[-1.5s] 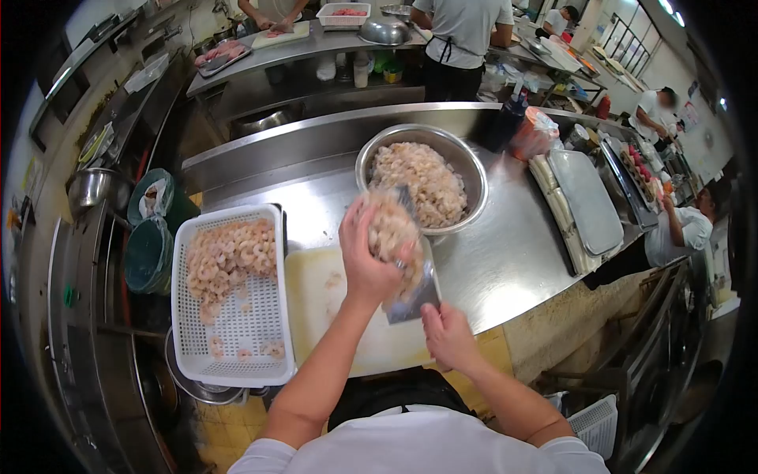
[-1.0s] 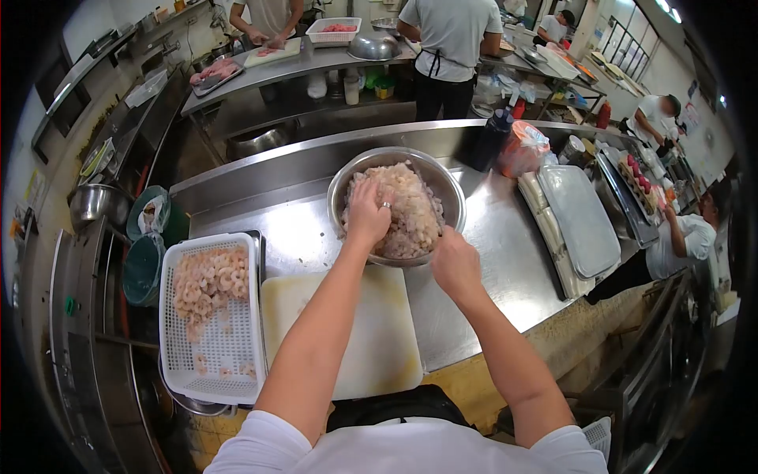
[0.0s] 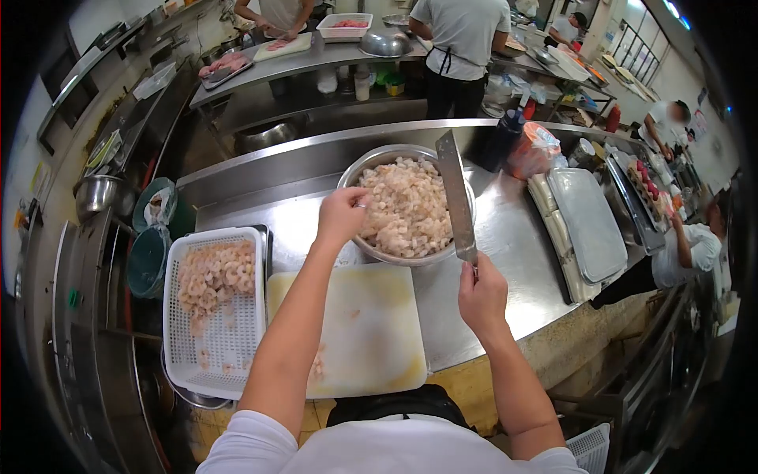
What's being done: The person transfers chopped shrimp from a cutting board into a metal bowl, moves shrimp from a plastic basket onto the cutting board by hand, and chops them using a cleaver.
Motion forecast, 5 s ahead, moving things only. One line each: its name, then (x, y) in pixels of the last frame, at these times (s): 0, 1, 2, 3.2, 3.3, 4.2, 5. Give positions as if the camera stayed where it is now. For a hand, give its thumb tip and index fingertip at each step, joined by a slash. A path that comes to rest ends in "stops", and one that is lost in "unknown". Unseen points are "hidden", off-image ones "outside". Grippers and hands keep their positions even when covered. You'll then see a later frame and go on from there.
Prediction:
steel cleaver: (458, 207) (333, 310) (370, 348) (403, 306) (440, 281) (361, 329) (343, 335)
small clump of shrimp scraps: (319, 361) (288, 355) (291, 370) (354, 271) (401, 223) hidden hidden
left hand: (367, 199)/(365, 192) (311, 348)/(287, 331) (306, 353)/(293, 333) (377, 246)/(354, 207) (408, 201)/(390, 164) (231, 296)/(214, 284) (241, 329)/(228, 302)
right hand: (467, 265)/(468, 256) (366, 342)/(362, 330) (394, 383)/(399, 387) (412, 358)/(416, 365) (446, 342)/(446, 348) (388, 363)/(393, 357) (367, 376)/(369, 365)

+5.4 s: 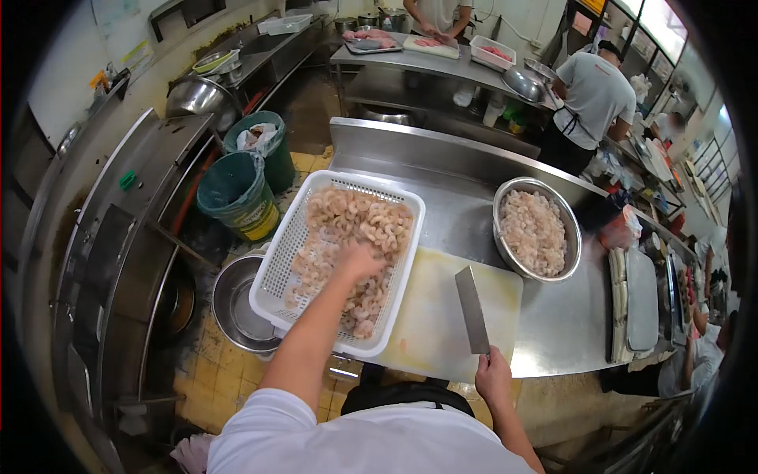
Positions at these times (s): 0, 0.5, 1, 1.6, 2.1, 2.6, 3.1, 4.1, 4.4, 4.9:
steel cleaver: (475, 318) (481, 315) (482, 315) (483, 314) (493, 319) (496, 318) stops
bunch of peeled shrimp: hidden hidden (363, 308) (396, 292) (456, 318) stops
left hand: (382, 266)/(369, 244) (394, 254)/(385, 238) (384, 303)/(373, 292) (403, 273)/(405, 270) (375, 272)/(359, 269) (382, 310)/(386, 308) (429, 265)/(428, 257) (417, 278)/(411, 269) (453, 292)/(450, 280) (384, 305)/(386, 313)
right hand: (484, 356)/(485, 349) (493, 353)/(496, 345) (494, 351)/(499, 342) (493, 349)/(497, 341) (502, 356)/(505, 347) (505, 355)/(508, 345) (504, 355)/(508, 345) (506, 350)/(510, 341) stops

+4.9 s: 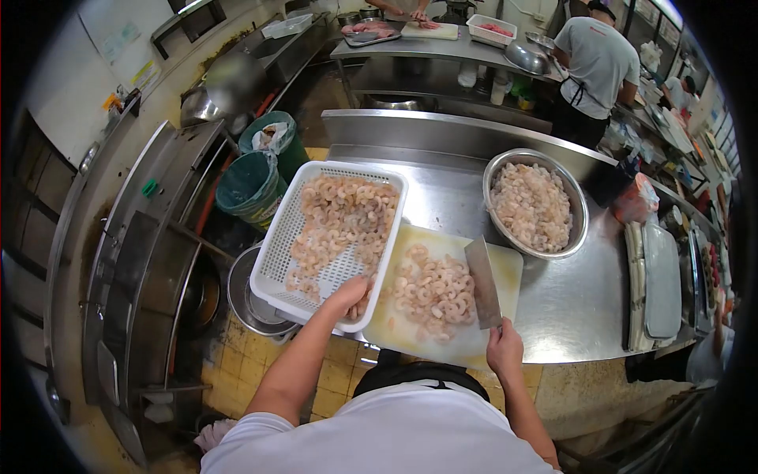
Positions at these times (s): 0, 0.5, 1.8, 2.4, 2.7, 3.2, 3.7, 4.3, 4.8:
steel cleaver: (486, 292) (485, 290) (493, 310) (500, 311) (497, 312) (501, 313) (503, 308) (509, 318) (509, 304)
bunch of peeled shrimp: (435, 293) (435, 293) (440, 297) (441, 292) (445, 295) stops
left hand: (371, 283)/(375, 292) (421, 268)/(424, 267) (459, 297)/(451, 266) (477, 294)/(466, 260) (478, 306)/(474, 273) (474, 305)/(475, 281) (427, 293)/(420, 269) (477, 305)/(481, 294) (478, 299)/(477, 290)
right hand: (494, 330)/(501, 320) (494, 328)/(500, 319) (497, 354)/(502, 339) (497, 353)/(505, 348) (493, 353)/(498, 354) (498, 351)/(502, 360) (504, 350)/(507, 357) (515, 359)/(519, 354) (517, 344)/(520, 346)

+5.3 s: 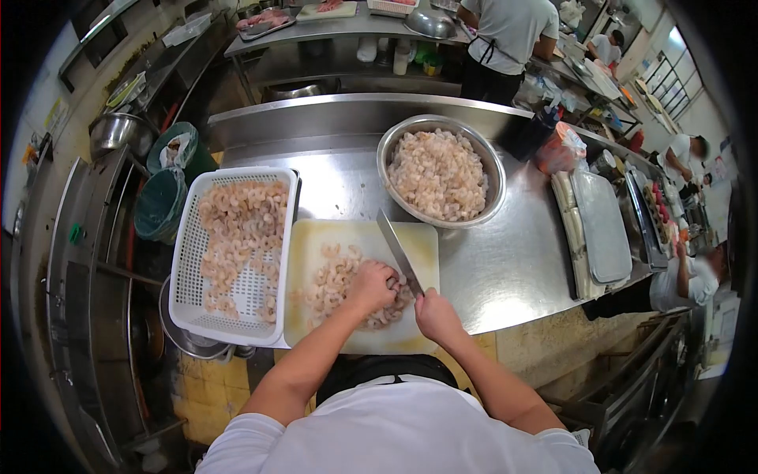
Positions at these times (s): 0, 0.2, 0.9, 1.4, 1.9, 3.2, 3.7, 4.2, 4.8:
steel cleaver: (404, 261) (410, 267) (410, 272) (391, 256) (384, 263) (401, 281) (395, 282) (385, 270) (376, 266)
left hand: (396, 284)/(394, 279) (393, 286)/(391, 282) (389, 293)/(385, 285) (386, 295)/(383, 286) (386, 294)/(381, 284) (380, 293)/(378, 287) (382, 297)/(381, 294) stops
right hand: (419, 296)/(427, 302) (425, 307)/(434, 313) (428, 316)/(437, 322) (405, 293)/(415, 295) (401, 298)/(411, 301) (420, 319)/(430, 323) (416, 322)/(426, 325) (406, 310)/(416, 314) (393, 293)/(401, 292)

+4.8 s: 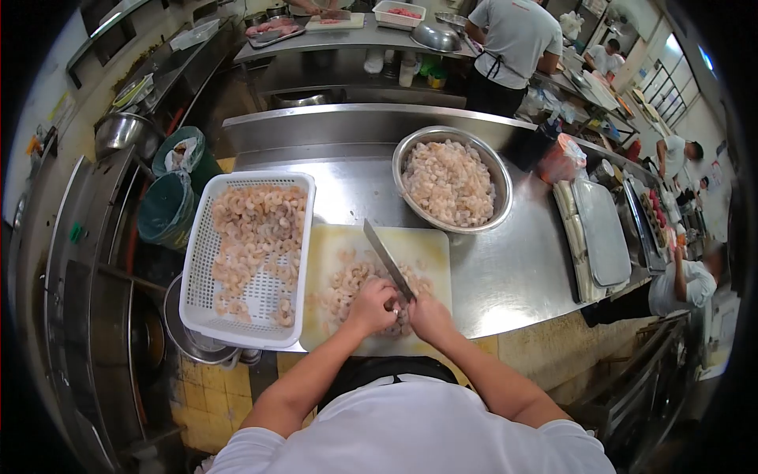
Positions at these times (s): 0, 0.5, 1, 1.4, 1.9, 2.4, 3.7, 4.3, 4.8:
steel cleaver: (394, 269) (422, 290) (406, 273) (396, 270) (391, 268) (390, 276) (393, 274) (389, 266) (411, 260)
left hand: (396, 304)/(395, 298) (403, 319)/(404, 313) (398, 316)/(398, 310) (399, 314)/(399, 307) (394, 314)/(394, 306) (387, 315)/(390, 308) (384, 290)/(382, 279) (376, 277)/(374, 271) (376, 276)/(374, 275)
right hand: (411, 295)/(417, 294) (440, 329)/(448, 333) (422, 307)/(430, 311) (413, 306)/(421, 309) (408, 306)/(416, 308) (408, 312)/(417, 315) (411, 310)/(420, 312) (409, 301)/(415, 303) (427, 294)/(435, 298)

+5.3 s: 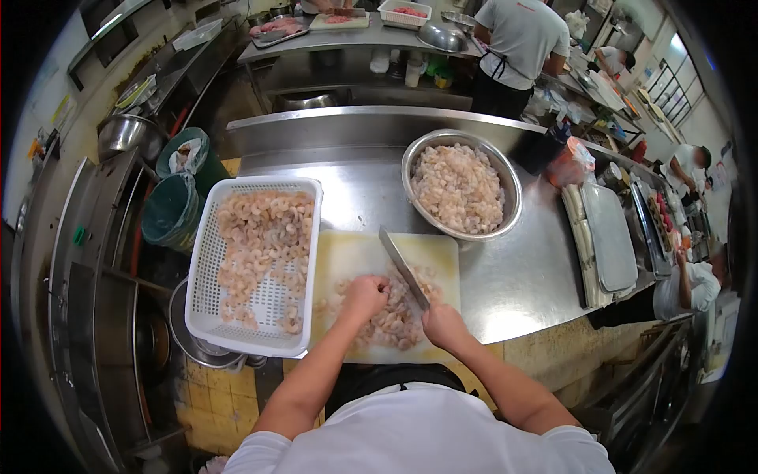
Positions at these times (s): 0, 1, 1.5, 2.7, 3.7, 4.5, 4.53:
steel cleaver: (407, 276) (394, 267) (408, 271) (407, 283) (407, 281) (389, 275) (389, 275)
left hand: (387, 288)/(387, 285) (386, 288)/(381, 286) (389, 300)/(390, 294) (391, 308)/(389, 302) (381, 285)/(380, 283) (374, 298)/(371, 289) (378, 305)/(374, 296)
right hand: (425, 311)/(433, 313) (414, 301)/(421, 307) (427, 303)/(433, 306) (429, 323)/(438, 323) (425, 315)/(433, 315) (409, 310)/(417, 310) (410, 310)/(418, 310)

